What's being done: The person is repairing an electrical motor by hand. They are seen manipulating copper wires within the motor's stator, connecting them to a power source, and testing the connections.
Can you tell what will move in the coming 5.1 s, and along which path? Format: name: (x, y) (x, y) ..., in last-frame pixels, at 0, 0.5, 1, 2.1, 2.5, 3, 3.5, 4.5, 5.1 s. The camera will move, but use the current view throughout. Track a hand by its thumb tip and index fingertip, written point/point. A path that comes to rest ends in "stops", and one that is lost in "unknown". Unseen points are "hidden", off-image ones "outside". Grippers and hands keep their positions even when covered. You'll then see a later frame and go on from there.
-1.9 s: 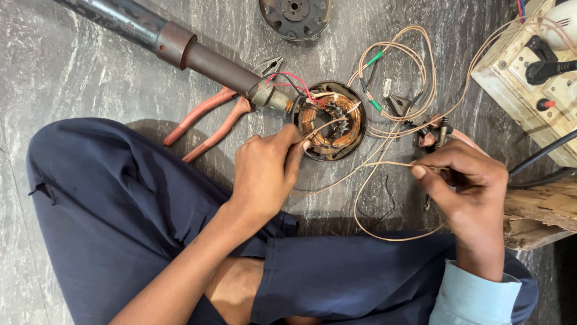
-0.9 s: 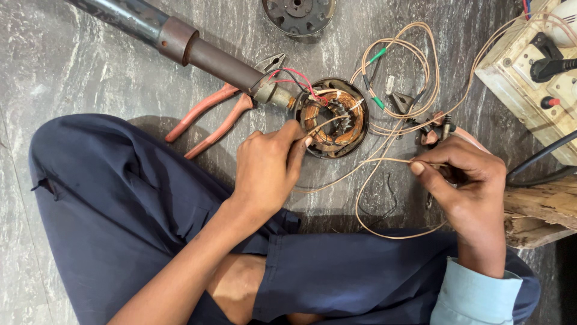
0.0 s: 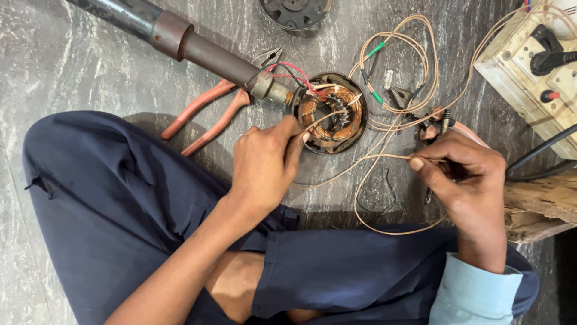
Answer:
right hand: (415, 163)/(416, 160) (416, 165)/(418, 163) (420, 164)/(421, 165) (422, 168)/(425, 169) (423, 168)/(424, 167) (424, 168)/(426, 167) (423, 165)/(425, 166) (420, 165)/(422, 165) (416, 167)/(419, 164)

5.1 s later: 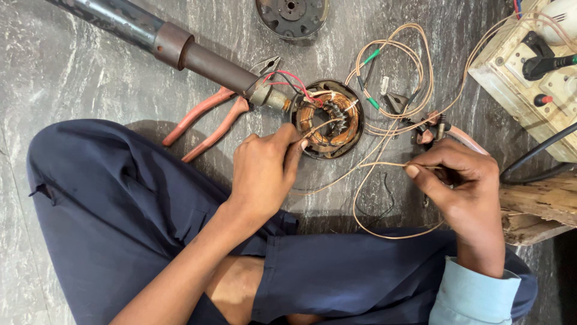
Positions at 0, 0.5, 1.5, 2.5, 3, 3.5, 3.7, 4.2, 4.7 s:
beige twin test-lead wire: (375, 163) (375, 164) (376, 164) (376, 164) (376, 164) (375, 164) (377, 160) (357, 174) (397, 185)
left hand: (301, 143)/(293, 145) (300, 143)/(292, 146) (300, 143)/(292, 145) (300, 143)/(291, 147) (300, 143)/(291, 147) (299, 142)/(289, 146) (299, 143)/(288, 146) (341, 209)/(335, 219) (408, 241)/(397, 250)
right hand: (411, 172)/(414, 169) (412, 171)/(413, 170) (413, 171)/(413, 169) (413, 172)/(414, 170) (413, 173)/(415, 171) (414, 172)/(416, 169) (430, 167)/(429, 169) (565, 201)/(549, 188) (498, 262)/(502, 255)

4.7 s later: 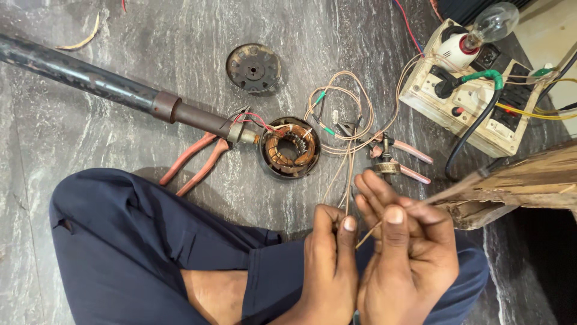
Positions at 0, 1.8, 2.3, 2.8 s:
beige twin test-lead wire: (349, 185) (322, 82) (339, 98) (346, 50)
left hand: (349, 218)/(346, 229) outside (329, 4)/(323, 9) (264, 12)/(256, 8)

